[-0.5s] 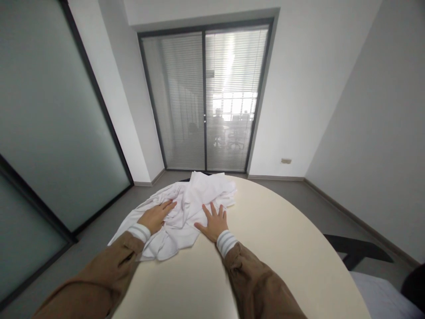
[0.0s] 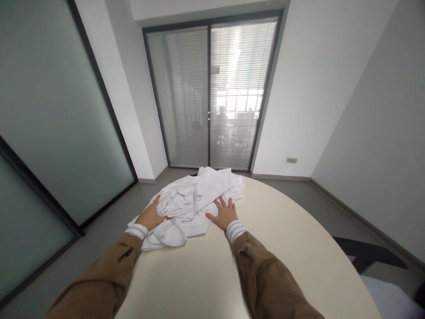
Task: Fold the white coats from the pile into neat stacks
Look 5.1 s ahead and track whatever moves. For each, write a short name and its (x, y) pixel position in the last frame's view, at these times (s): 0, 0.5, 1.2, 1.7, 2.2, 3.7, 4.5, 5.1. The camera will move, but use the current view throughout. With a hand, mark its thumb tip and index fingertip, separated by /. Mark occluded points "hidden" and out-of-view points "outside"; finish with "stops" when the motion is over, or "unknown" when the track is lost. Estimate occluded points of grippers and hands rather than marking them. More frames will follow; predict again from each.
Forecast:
white coat: (183, 204) (184, 202) (184, 201) (184, 201) (183, 204) (213, 212) (233, 223) (243, 235)
white coat: (156, 235) (159, 231) (169, 215) stops
left hand: (168, 217)/(160, 196) (168, 213)/(158, 189) (234, 232)/(237, 222) (234, 232)/(238, 222) (209, 205)/(208, 191) (242, 252)/(242, 230) (235, 219)/(242, 224) (247, 257)/(250, 230)
right hand: (206, 215)/(214, 199) (209, 211)/(216, 198) (245, 231)/(246, 217) unknown

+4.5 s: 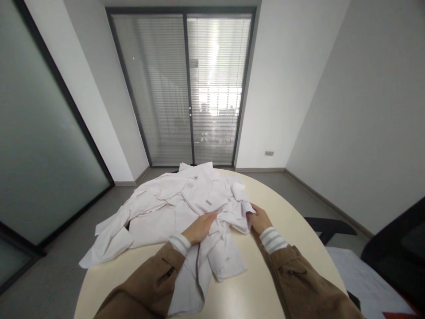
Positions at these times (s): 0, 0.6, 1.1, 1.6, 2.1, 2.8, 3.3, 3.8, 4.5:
white coat: (216, 217) (226, 228) (240, 241) (238, 251) (231, 247) (231, 239) (236, 243) (239, 249) (238, 251)
left hand: (217, 212)/(224, 217) (229, 250)/(232, 221) (240, 269)/(243, 235) (219, 282)/(226, 238) (200, 212)/(202, 204) (193, 203)/(198, 201) (211, 219)/(209, 214) (210, 241)/(213, 222) (209, 244)/(216, 223)
right hand: (245, 211)/(243, 202) (246, 208)/(246, 203) (285, 225)/(284, 228) (252, 233)/(255, 211) (257, 199)/(262, 191) (263, 196)/(267, 190) (270, 201)/(268, 198) unknown

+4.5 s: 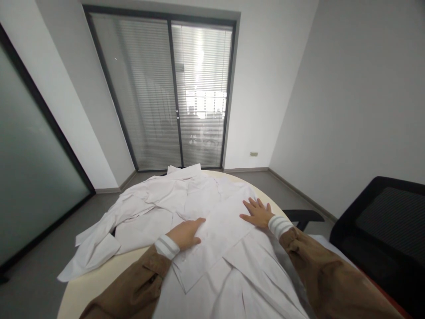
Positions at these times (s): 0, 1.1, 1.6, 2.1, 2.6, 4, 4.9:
white coat: (224, 244) (202, 228) (204, 231) (215, 240) (207, 236) (234, 250) (237, 254)
left hand: (198, 240)/(204, 220) (183, 204)/(183, 212) (178, 202)/(180, 207) (181, 204)/(181, 208) (178, 203)/(180, 205) (218, 257)/(219, 256) (226, 291)/(235, 245)
right hand: (239, 214)/(243, 201) (190, 184)/(194, 186) (197, 180)/(198, 175) (218, 202)/(218, 202) (202, 192)/(202, 193) (262, 252)/(272, 248) (250, 233)/(257, 229)

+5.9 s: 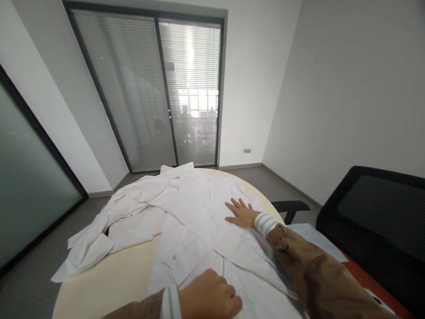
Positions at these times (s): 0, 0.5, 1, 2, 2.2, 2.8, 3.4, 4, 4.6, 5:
white coat: (219, 244) (220, 244) (220, 242) (216, 241) (213, 237) (213, 237) (206, 236) (209, 237) (201, 229) (199, 227)
left hand: (235, 316)/(226, 308) (228, 314)/(222, 310) (228, 316)/(220, 310) outside (225, 283)/(235, 264) (175, 204)/(176, 200) (177, 200)/(176, 203) (200, 210)/(197, 206) (193, 212)/(192, 210) (192, 206)/(191, 204)

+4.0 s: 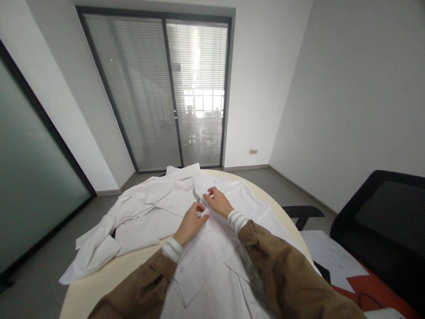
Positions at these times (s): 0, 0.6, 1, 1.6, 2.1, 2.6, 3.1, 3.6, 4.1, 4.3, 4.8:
white coat: (219, 246) (210, 236) (208, 234) (210, 235) (215, 237) (216, 238) (220, 234) (217, 227) (214, 220) (214, 219) (230, 226)
left hand: (208, 215)/(204, 210) (200, 216)/(199, 214) (199, 211)/(198, 208) (195, 222)/(194, 220) (210, 223)/(208, 224) (192, 242)/(191, 239) (213, 232)/(209, 237) (219, 245)/(213, 248) (221, 248)/(215, 250) (222, 246)/(216, 250) (227, 237)/(221, 245)
right hand: (204, 194)/(208, 192) (200, 187)/(200, 185) (203, 180)/(200, 181) (201, 184)/(200, 186) (201, 194)/(205, 189) (206, 193)/(208, 191) (204, 185)/(204, 185) (203, 178)/(203, 179) (207, 173)/(207, 174) (204, 176)/(203, 177) (209, 191)/(213, 191)

